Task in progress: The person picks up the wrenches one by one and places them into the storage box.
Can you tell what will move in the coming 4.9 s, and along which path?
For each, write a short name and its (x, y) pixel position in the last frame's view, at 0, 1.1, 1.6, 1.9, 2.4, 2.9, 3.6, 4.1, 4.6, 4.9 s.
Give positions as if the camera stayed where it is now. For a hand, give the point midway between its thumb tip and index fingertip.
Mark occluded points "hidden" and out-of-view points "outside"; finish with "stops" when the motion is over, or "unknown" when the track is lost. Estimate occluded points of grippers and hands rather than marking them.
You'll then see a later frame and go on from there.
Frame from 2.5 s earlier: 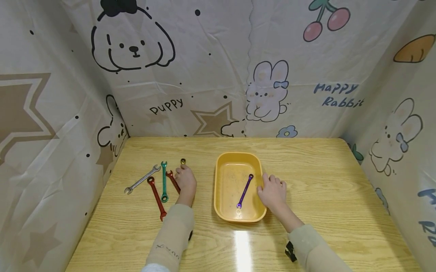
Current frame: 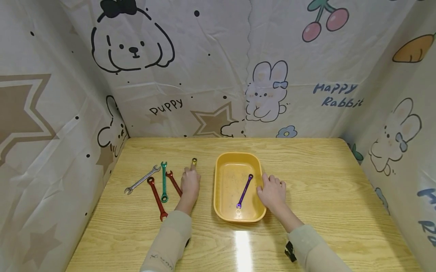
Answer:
gold ratchet wrench: (191, 175) (198, 170) (203, 169) (206, 169) (211, 170) (218, 172) (224, 174) (228, 176) (231, 178) (233, 179)
left hand: (196, 167) (204, 163) (207, 161) (211, 161) (216, 162) (222, 164) (229, 166) (233, 168) (236, 170) (237, 171)

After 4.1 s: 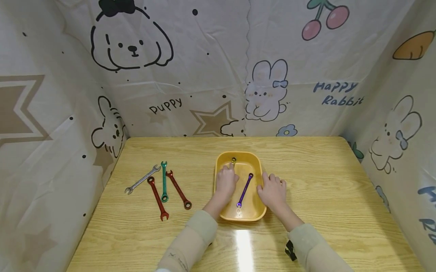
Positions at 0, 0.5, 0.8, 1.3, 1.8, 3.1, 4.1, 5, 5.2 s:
gold ratchet wrench: (228, 176) (231, 178) (233, 179) (233, 180) (235, 182) (237, 185) stops
left hand: (233, 168) (236, 170) (237, 170) (237, 171) stops

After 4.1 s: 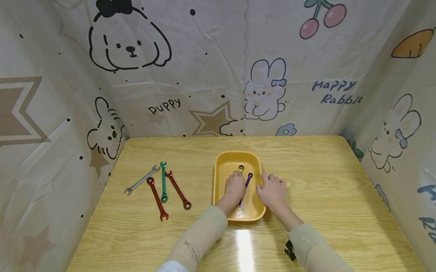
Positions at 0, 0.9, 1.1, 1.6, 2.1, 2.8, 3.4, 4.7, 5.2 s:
left hand: (239, 177) (238, 176) (237, 175) (231, 170) (221, 168) (204, 167) (190, 170) (176, 178) (175, 181)

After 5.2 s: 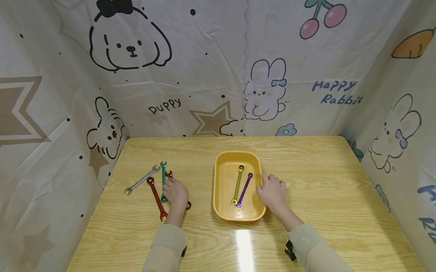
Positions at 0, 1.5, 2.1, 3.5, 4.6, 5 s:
orange-red ratchet wrench: (178, 190) (178, 189) (179, 190) (178, 190) (184, 184) (187, 182)
left hand: (175, 181) (177, 180) (177, 180) (177, 179) (188, 174) (191, 173)

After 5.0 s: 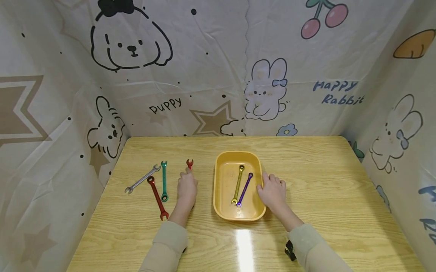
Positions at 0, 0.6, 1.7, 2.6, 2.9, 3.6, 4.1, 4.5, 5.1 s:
orange-red ratchet wrench: (187, 182) (192, 180) (204, 176) (213, 177) (217, 177) (222, 179) (225, 182) (226, 184) (227, 187)
left hand: (192, 172) (198, 170) (208, 167) (218, 167) (221, 167) (227, 168) (227, 168) (227, 171) (228, 174)

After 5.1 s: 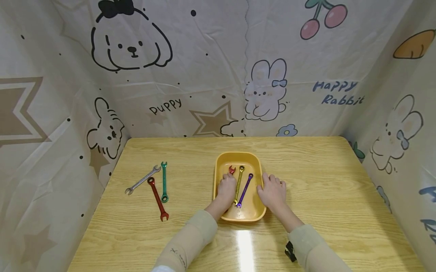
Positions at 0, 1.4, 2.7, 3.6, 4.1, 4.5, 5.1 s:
left hand: (228, 174) (229, 179) (225, 172) (202, 166) (190, 165) (181, 167) (171, 169)

